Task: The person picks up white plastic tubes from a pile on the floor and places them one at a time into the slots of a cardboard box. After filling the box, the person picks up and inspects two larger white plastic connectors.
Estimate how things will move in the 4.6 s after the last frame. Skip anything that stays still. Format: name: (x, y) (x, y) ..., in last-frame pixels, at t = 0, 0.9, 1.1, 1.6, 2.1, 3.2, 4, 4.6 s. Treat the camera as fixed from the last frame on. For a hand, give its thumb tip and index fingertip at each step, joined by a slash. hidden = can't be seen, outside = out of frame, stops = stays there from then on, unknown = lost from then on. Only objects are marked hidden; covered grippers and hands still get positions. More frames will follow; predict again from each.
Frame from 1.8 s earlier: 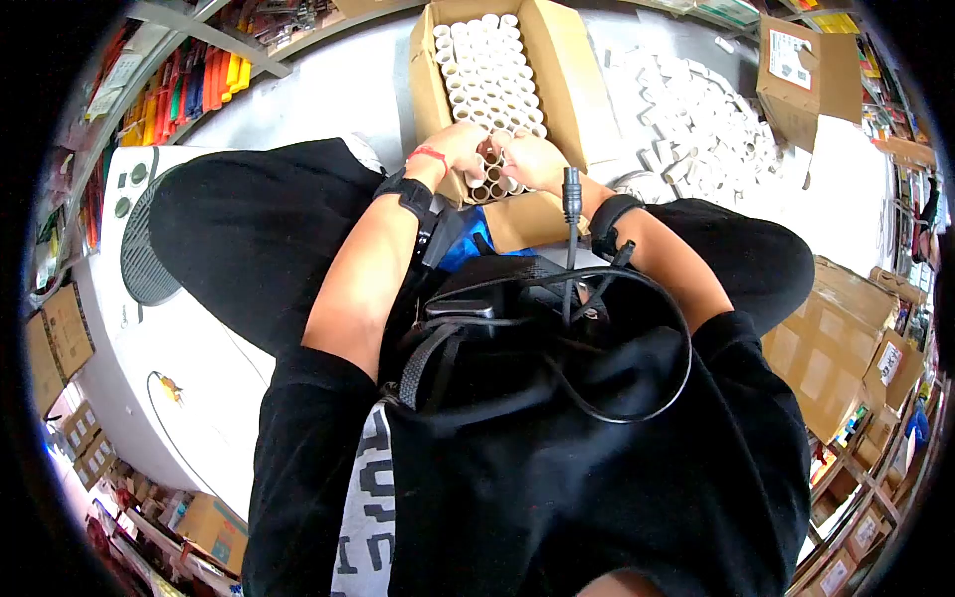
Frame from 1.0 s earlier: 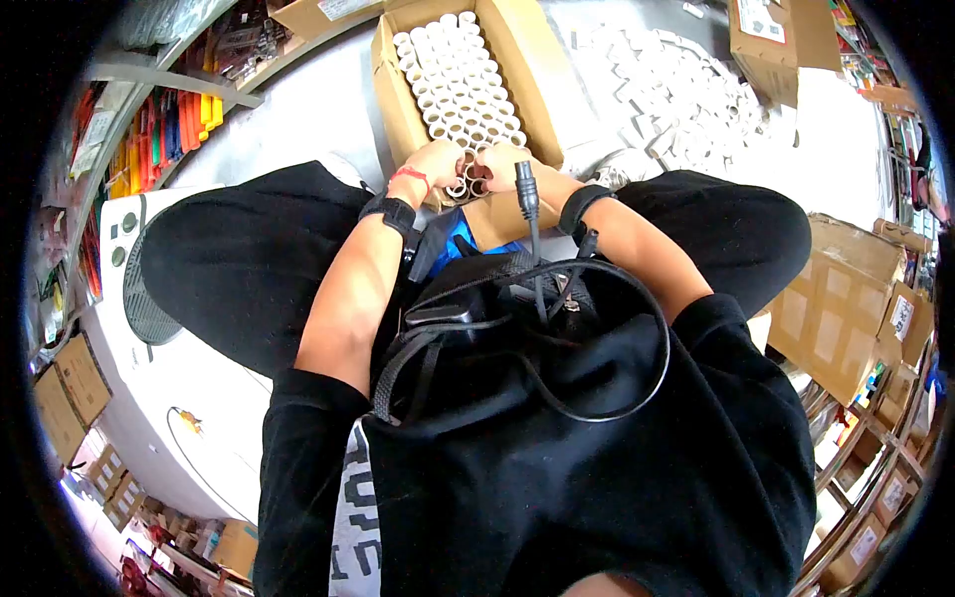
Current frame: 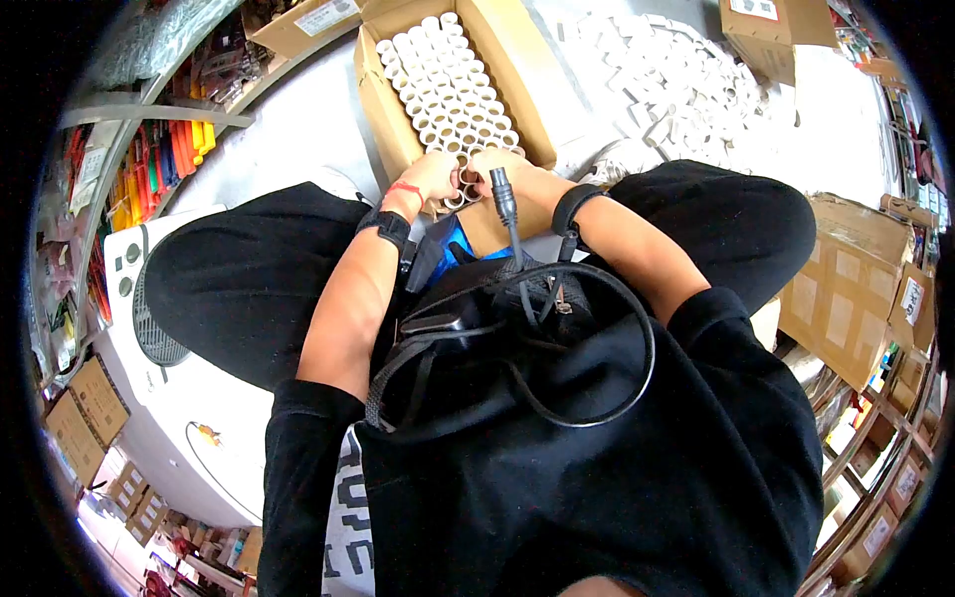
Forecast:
white plastic tube: hidden hidden hidden hidden hidden hidden (630, 56) (481, 161)
left hand: (451, 194)/(452, 184) (448, 190)/(453, 186) (447, 191)/(451, 187) (452, 196)/(454, 184) (454, 195)/(456, 183) (391, 139)/(386, 135) (394, 139)/(388, 136) (399, 134)/(393, 131)
right hand: (482, 188)/(480, 183) (480, 185)/(474, 180) (482, 186)/(476, 181) (481, 186)/(477, 178) (480, 188)/(476, 179) (640, 129)/(640, 129) (636, 50)/(639, 48) (492, 155)/(489, 154)

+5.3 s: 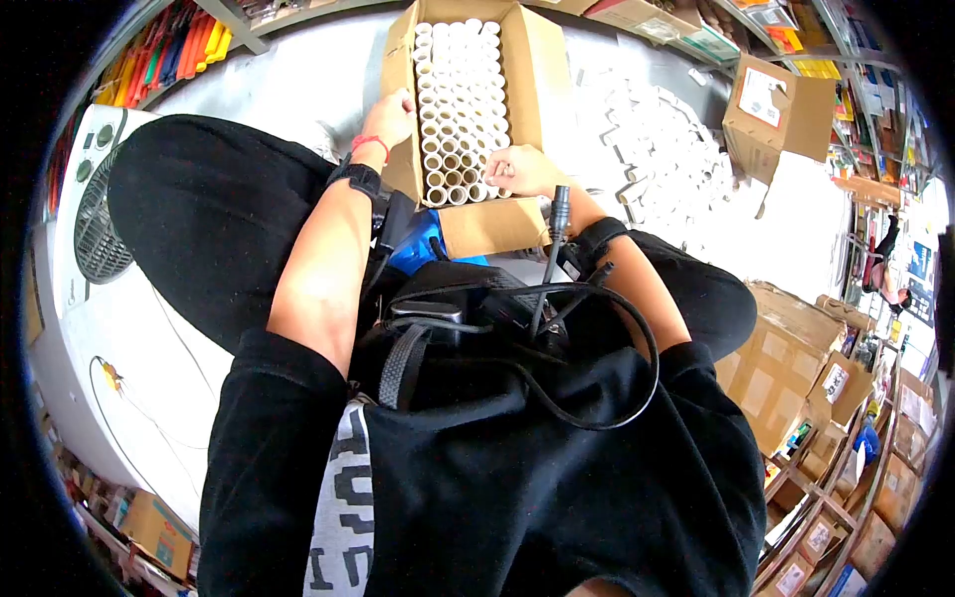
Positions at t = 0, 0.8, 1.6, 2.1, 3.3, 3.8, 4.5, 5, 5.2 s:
right hand: (498, 180)/(494, 176) (505, 185)/(499, 181) (647, 165)/(648, 165) (657, 232)/(644, 243) (643, 223)/(642, 226) (642, 223)/(637, 229) (652, 235)/(637, 241) (645, 229)/(634, 238) (651, 215)/(644, 221)

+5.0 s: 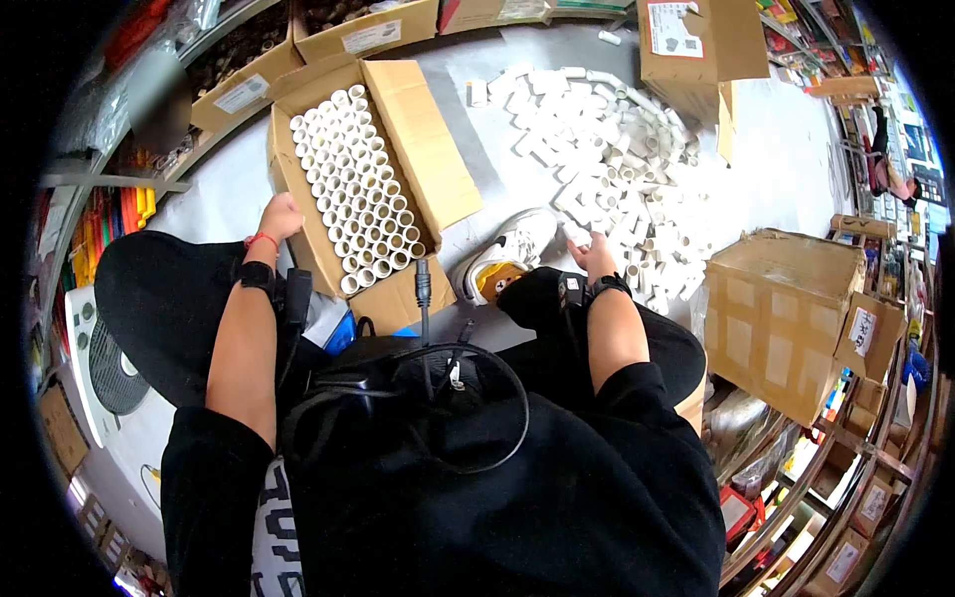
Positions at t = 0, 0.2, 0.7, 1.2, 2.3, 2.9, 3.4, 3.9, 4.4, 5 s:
white plastic tube: (576, 234) (583, 220) (407, 211) (395, 237) (398, 240) (396, 240) (396, 240) hidden hidden hidden
white plastic tube: hidden (586, 209) (411, 184) (410, 218) (415, 232) (412, 231) (409, 233) (350, 258) (342, 266) (344, 264)
right hand: (594, 229)/(588, 240) (594, 212)/(592, 219) (413, 192)/(416, 190) (402, 235)/(409, 226) (407, 246)/(417, 231) (406, 245)/(416, 231) (403, 244)/(409, 231) (347, 271)/(345, 253) stops

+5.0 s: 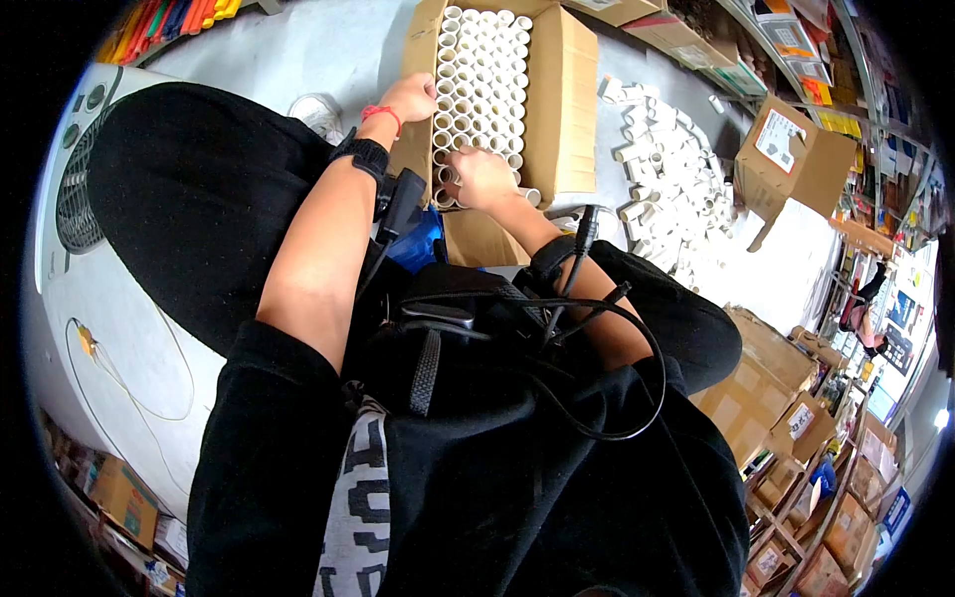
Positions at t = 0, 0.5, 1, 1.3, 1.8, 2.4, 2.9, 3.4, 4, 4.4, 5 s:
white plastic tube: hidden hidden hidden hidden hidden hidden hidden hidden hidden (631, 164) (649, 132)
right hand: (453, 187)/(454, 168) (452, 188)/(456, 170) (459, 175)/(460, 157) (532, 184)/(533, 182) (536, 186)/(536, 187) (530, 191)/(531, 187) (541, 168)/(543, 169) (604, 200)/(617, 201) (628, 169)/(624, 171) (638, 167)/(630, 169) (658, 143)/(649, 139)

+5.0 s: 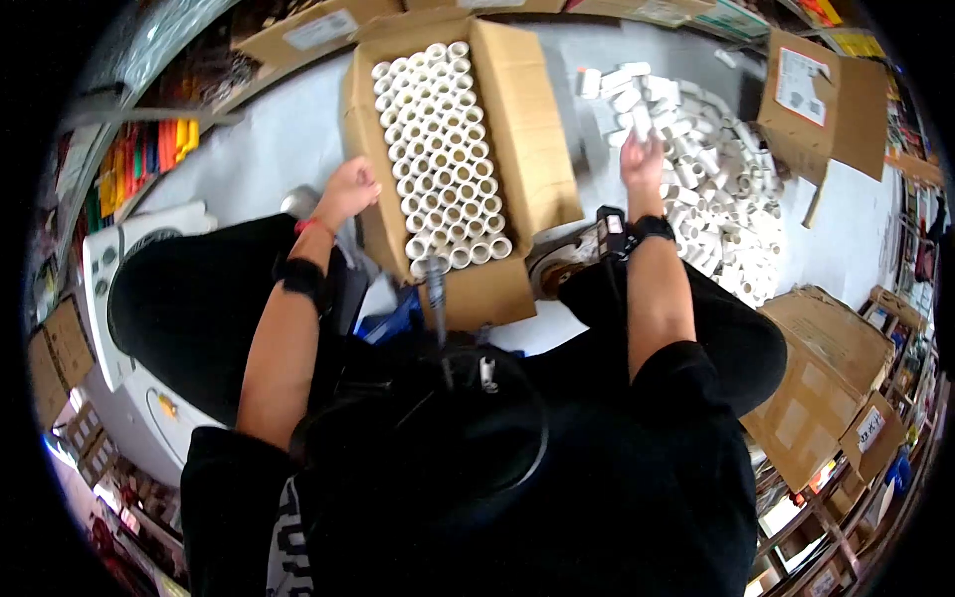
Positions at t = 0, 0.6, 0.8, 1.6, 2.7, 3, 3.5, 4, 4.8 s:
white plastic tube: (642, 122) (438, 225) (438, 233) (437, 241) (435, 243) (434, 244) (434, 242) (435, 244) hidden
right hand: (654, 132)/(644, 130) (444, 233)/(437, 217) (446, 239)/(437, 223) (446, 244)/(437, 230) (441, 235)/(433, 232) (441, 235)/(433, 232) (441, 233)/(432, 231) (441, 236)/(433, 233) (491, 153)/(490, 152)

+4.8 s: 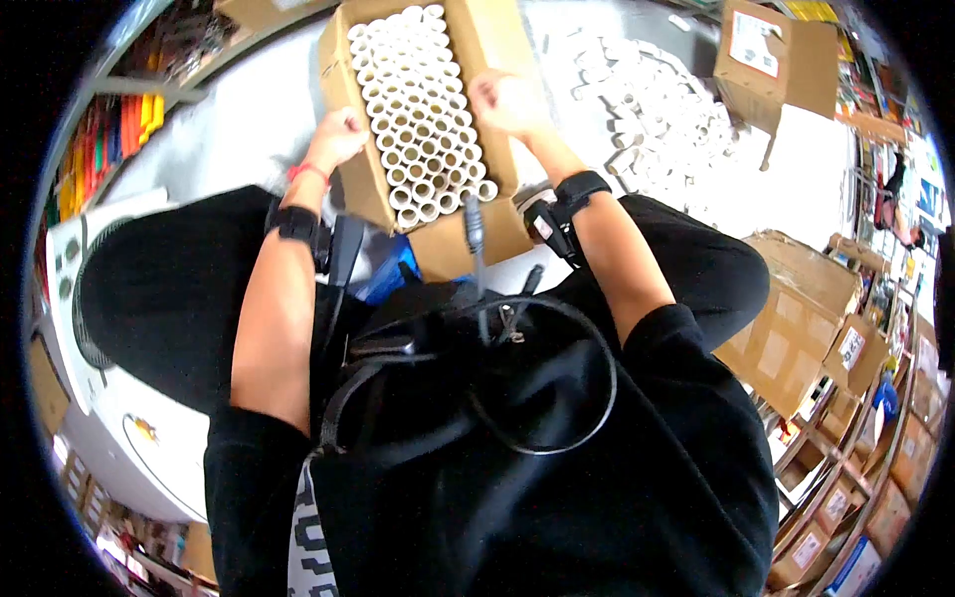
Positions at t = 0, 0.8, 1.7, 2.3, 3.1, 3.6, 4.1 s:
white plastic tube: hidden hidden (602, 56) (447, 176) (441, 183) stops
right hand: (480, 94)/(479, 94) (633, 126)/(649, 116) (584, 55)/(597, 55) (453, 181)/(451, 167) (445, 192)/(439, 176) (450, 187)/(439, 173) (442, 195)/(440, 180)

